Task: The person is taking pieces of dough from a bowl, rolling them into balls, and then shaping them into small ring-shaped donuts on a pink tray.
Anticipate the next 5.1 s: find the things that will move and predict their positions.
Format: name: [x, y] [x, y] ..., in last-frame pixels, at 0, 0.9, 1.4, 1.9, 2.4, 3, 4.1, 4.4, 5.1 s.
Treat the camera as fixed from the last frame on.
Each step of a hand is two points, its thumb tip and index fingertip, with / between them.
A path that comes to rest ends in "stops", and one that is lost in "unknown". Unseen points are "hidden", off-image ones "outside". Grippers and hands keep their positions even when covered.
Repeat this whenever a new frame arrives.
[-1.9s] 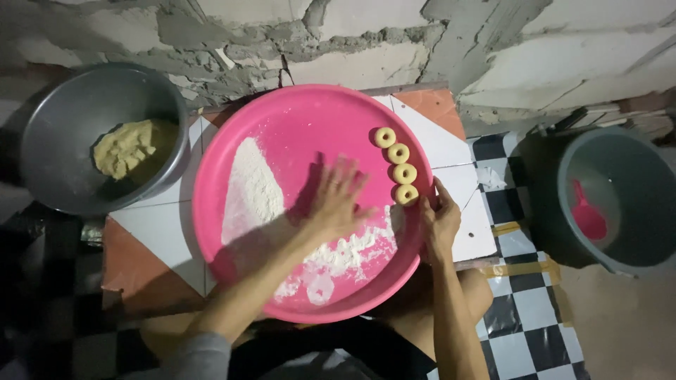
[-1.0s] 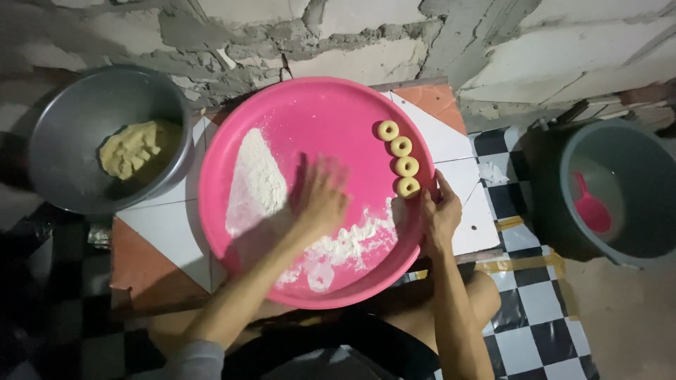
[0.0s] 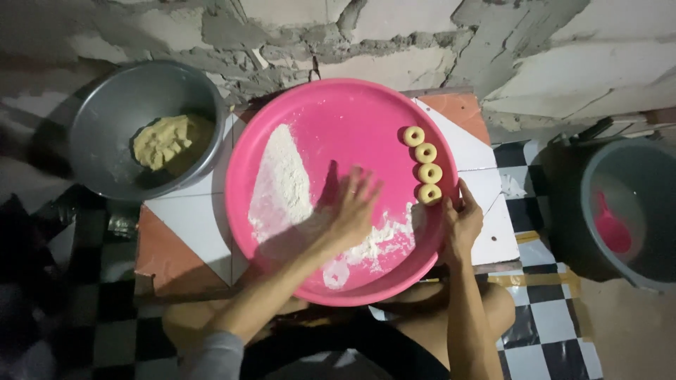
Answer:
left hand: [373, 206]/[384, 180] [384, 212]/[390, 182] [411, 236]/[401, 180] [414, 226]/[399, 181] [416, 231]/[406, 186] [388, 173]/[377, 144] [351, 169]/[332, 150] [384, 209]/[403, 181] [364, 170]/[343, 142]

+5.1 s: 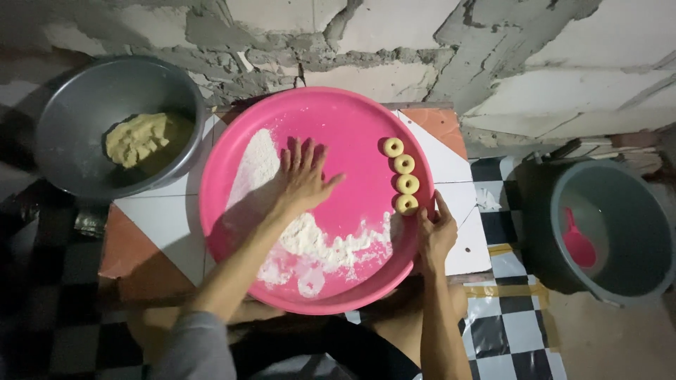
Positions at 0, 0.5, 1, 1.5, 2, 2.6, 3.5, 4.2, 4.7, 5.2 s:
left hand: [347, 175]/[327, 147] [354, 187]/[335, 148] [354, 194]/[332, 156] [350, 177]/[335, 152] [348, 185]/[332, 158] [353, 224]/[352, 178] [351, 186]/[336, 167] [361, 229]/[383, 198] [367, 225]/[382, 194] [362, 229]/[384, 203]

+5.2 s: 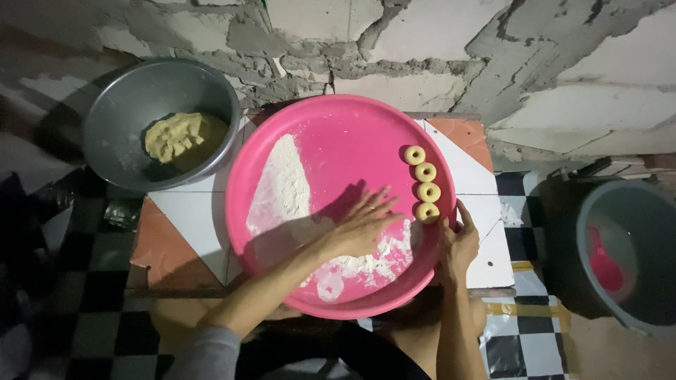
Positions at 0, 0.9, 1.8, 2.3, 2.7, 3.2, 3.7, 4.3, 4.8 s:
left hand: [379, 236]/[404, 212] [394, 239]/[397, 204] [394, 236]/[385, 197] [397, 244]/[390, 203] [369, 202]/[361, 176] [358, 196]/[351, 173] [360, 194]/[346, 170] [376, 216]/[367, 186] [370, 228]/[357, 180]

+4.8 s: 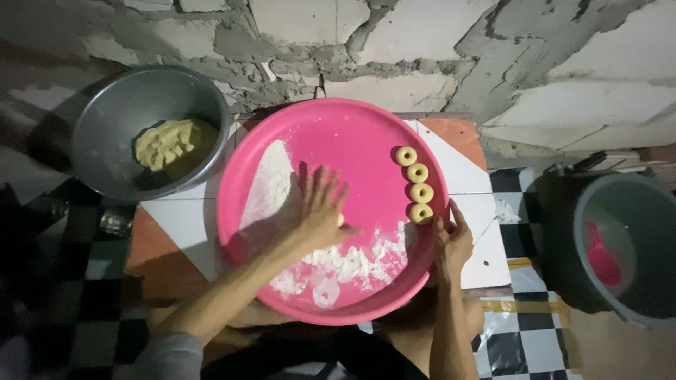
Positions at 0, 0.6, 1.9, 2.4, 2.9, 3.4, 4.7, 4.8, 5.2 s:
small yellow dough ball: [340, 220] hidden hidden hidden [339, 205] hidden hidden hidden [336, 234]
left hand: [364, 230]/[349, 182] [379, 232]/[393, 207] [349, 197]/[342, 177] [359, 208]/[340, 176] [364, 207]/[352, 170] [357, 194]/[348, 172] [365, 216]/[366, 193] [362, 217]/[368, 199] [333, 214]/[348, 168]
right hand: [434, 218]/[449, 197] [435, 219]/[448, 199] [436, 219]/[450, 198] [435, 218]/[450, 198] [439, 217]/[454, 198] [438, 219]/[453, 199] [440, 217]/[452, 202] [443, 215]/[454, 202] [406, 213]/[421, 189]

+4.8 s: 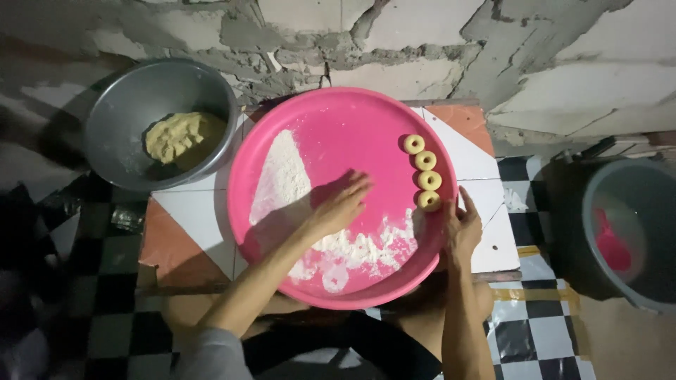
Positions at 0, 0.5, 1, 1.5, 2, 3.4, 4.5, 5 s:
left hand: [367, 203]/[373, 184] [339, 198]/[354, 152] [324, 196]/[350, 187] [336, 192]/[345, 157] [247, 188]/[229, 171] [232, 198]/[222, 173] stops
right hand: [449, 199]/[460, 186] [413, 196]/[428, 172] [320, 192]/[327, 153] [358, 190]/[355, 182] [306, 191]/[307, 162] [282, 196]/[280, 160] [322, 190]/[325, 160] [304, 195]/[308, 158]

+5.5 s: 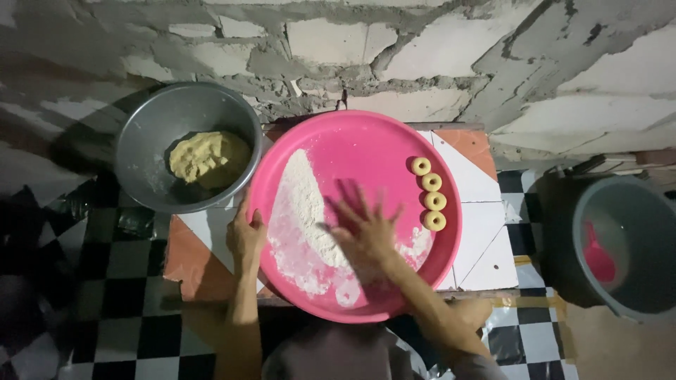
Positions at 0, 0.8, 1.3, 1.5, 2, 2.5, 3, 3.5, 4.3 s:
left hand: [257, 212]/[248, 190] [256, 212]/[248, 191] [256, 211]/[249, 189] [257, 212]/[249, 190] [255, 213]/[246, 191] [277, 214]/[264, 194] [399, 197]/[390, 178] [396, 212]/[400, 189] [403, 238]/[393, 196]
right hand: [326, 227]/[325, 193] [362, 195]/[371, 170] [360, 195]/[367, 171] [317, 213]/[319, 183] [314, 222]/[317, 189] [440, 209]/[461, 192] [449, 227]/[465, 211] stops

